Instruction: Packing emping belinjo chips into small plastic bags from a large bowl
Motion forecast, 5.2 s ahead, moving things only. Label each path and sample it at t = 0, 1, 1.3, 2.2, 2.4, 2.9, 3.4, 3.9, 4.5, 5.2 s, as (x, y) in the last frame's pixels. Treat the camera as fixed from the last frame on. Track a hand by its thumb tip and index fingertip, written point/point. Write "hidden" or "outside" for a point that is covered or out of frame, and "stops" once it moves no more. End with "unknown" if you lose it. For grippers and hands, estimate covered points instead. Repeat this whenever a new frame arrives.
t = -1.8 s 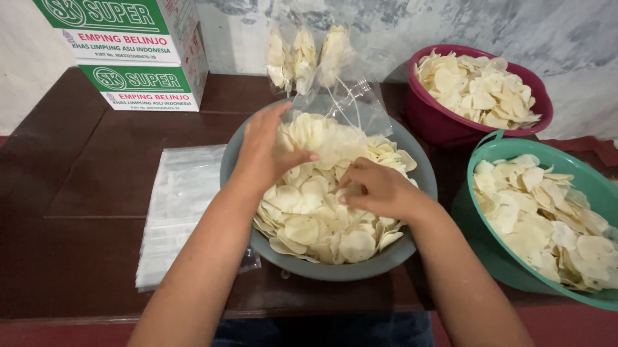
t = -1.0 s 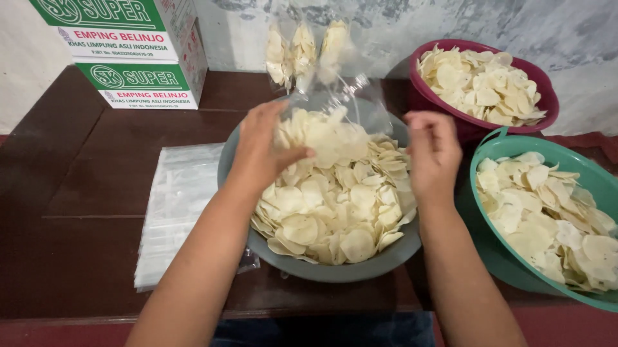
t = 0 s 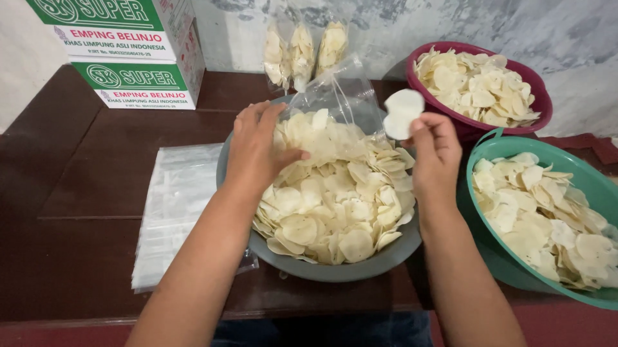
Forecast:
clear plastic bag of chips: (328, 125) (332, 130) (323, 124) (324, 126) (323, 126) (331, 139) (329, 128) (326, 128) (336, 145) (294, 98)
pale emping chips: hidden hidden hidden hidden hidden hidden hidden (375, 149) (399, 129) hidden
left hand: (306, 159)/(285, 107) (314, 172)/(303, 104) (308, 166)/(299, 106) (310, 164)/(293, 104) (310, 164)/(289, 99) (318, 179)/(324, 124) (316, 167)/(306, 105) (318, 168)/(302, 105) (316, 181)/(327, 129) (315, 148)/(265, 85)
right hand: (418, 123)/(415, 117) (352, 179)/(365, 175) (390, 139)/(396, 112) (369, 180)/(362, 167) (362, 194)/(353, 184) (399, 130)/(412, 130) (392, 135)/(389, 136) (367, 155)/(371, 143) (417, 124)/(431, 114) (356, 174)/(365, 165)

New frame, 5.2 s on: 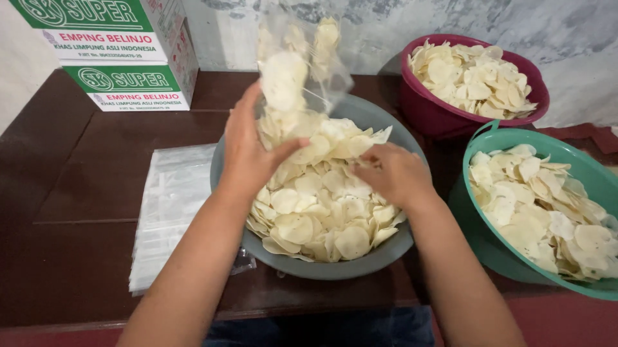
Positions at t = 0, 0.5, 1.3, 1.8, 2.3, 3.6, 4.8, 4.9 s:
clear plastic bag of chips: (292, 94) (328, 125) (336, 148) (324, 156) (323, 157) (329, 161) stops
left hand: (314, 145)/(263, 82) (311, 170)/(310, 107) (314, 184)/(331, 132) (277, 122)/(280, 104) (280, 129)/(267, 97) (299, 137)/(277, 107) (297, 143)/(283, 114) (301, 145)/(289, 117)
right hand: (356, 171)/(365, 161) (388, 137)/(389, 128) (379, 149)/(365, 133) (368, 172)/(354, 152) (360, 188)/(337, 157) (350, 188)/(348, 179) (355, 193)/(344, 189) (353, 192)/(339, 189)

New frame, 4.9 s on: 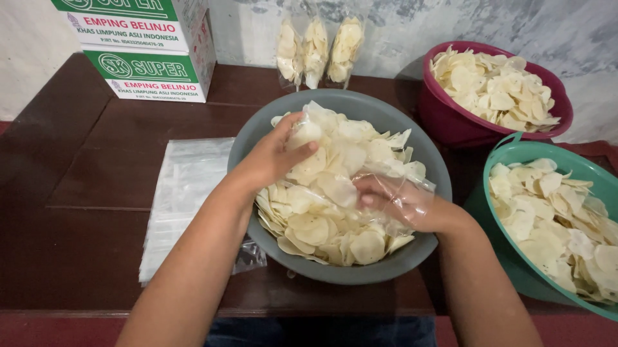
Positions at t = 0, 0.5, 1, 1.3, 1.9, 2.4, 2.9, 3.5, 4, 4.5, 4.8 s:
clear plastic bag of chips: (346, 169) (351, 168) (354, 166) (357, 162) (352, 166) (349, 169) (349, 166) (348, 168) (343, 174) stops
left hand: (319, 146)/(307, 118) (324, 161)/(306, 112) (315, 151)/(303, 114) (316, 146)/(304, 111) (298, 130)/(294, 125) (294, 127)/(294, 134) (295, 129)/(296, 128) (285, 122)/(291, 122) (296, 131)/(296, 123) (298, 132)/(298, 123) (302, 140)/(304, 126)
right hand: (370, 197)/(355, 192) (375, 196)/(354, 161) (381, 180)/(361, 157) (389, 187)/(373, 158) (363, 199)/(356, 160) (361, 205)/(357, 155) (358, 196)/(349, 162) (364, 182)/(356, 167) (370, 194)/(347, 155) (369, 193)/(347, 177) (377, 188)/(357, 147)

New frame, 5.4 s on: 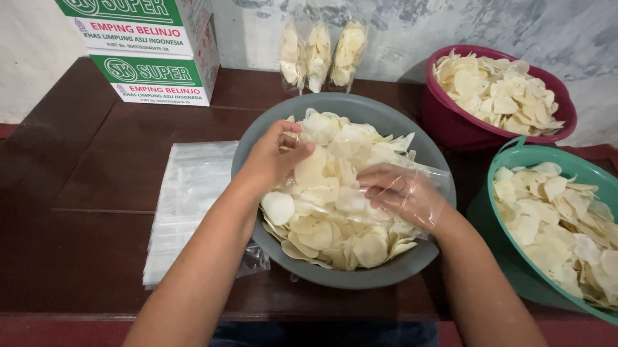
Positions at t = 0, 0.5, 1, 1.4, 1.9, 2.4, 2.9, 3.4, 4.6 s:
clear plastic bag of chips: (352, 181) (353, 177) (355, 182) (356, 180) (361, 174) (364, 179) (370, 182) (368, 178) (370, 183)
left hand: (312, 147)/(300, 133) (309, 147)/(305, 124) (296, 141)/(300, 136) (293, 138)/(294, 137) (318, 146)/(306, 123) (331, 203)/(337, 123) (330, 188)/(334, 133) (336, 196)/(341, 133) (345, 207)/(351, 146)
right hand: (371, 200)/(360, 179) (374, 192)/(374, 170) (375, 211)/(357, 166) (371, 208)/(349, 184) (380, 192)/(363, 147) (378, 196)/(353, 169) (391, 205)/(365, 177) (383, 196)/(357, 158) (373, 195)/(347, 179)

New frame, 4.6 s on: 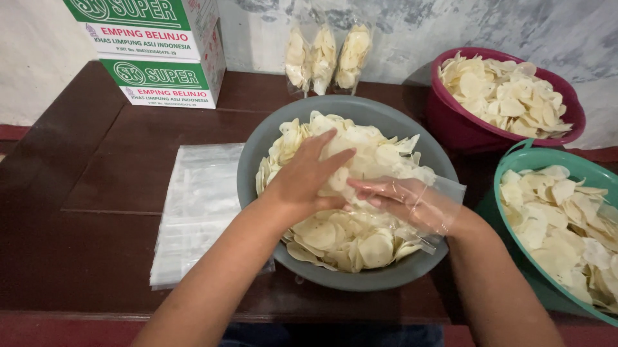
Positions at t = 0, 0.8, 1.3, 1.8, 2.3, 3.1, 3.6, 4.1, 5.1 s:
clear plastic bag of chips: (375, 188) (365, 169) (365, 176) (368, 179) (374, 191) (375, 195) (373, 202) (372, 204) (373, 196)
left hand: (349, 212)/(355, 151) (338, 182)/(335, 142) (340, 197)/(337, 153) (344, 190)/(344, 146) (346, 199)/(345, 148) (349, 200)/(351, 156) (354, 231)/(353, 150) (350, 237)/(353, 168) (348, 227)/(349, 163)
right hand: (377, 200)/(352, 183) (428, 205)/(405, 184) (390, 205)/(369, 175) (392, 206)/(371, 177) (394, 207)/(367, 182) (403, 218)/(369, 189) (374, 219)/(353, 188) (372, 213)/(350, 179) (397, 198)/(378, 190)

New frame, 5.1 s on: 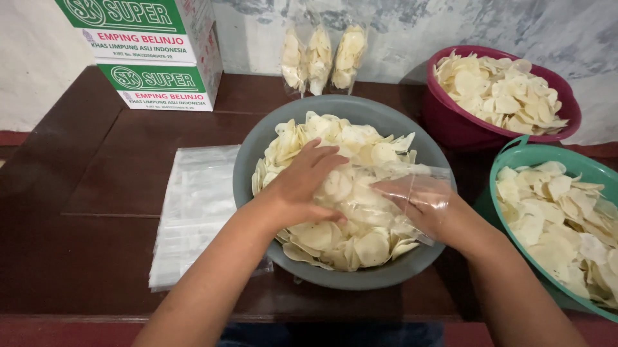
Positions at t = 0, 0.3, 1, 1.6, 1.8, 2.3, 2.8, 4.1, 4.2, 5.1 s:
left hand: (344, 225)/(345, 162) (347, 226)/(350, 165) (350, 221)/(349, 161) (350, 223)/(347, 160) (351, 222)/(347, 160) (351, 222)/(351, 158) (348, 219)/(349, 158) (346, 211)/(347, 151) (344, 210)/(350, 153) (348, 217)/(352, 156)
right hand: (393, 196)/(374, 188) (399, 204)/(376, 189) (383, 202)/(373, 191) (391, 203)/(390, 193) (399, 201)/(389, 190) (398, 213)/(369, 175) (376, 200)/(360, 180) (399, 212)/(374, 176) (395, 215)/(366, 182) (394, 201)/(361, 183)

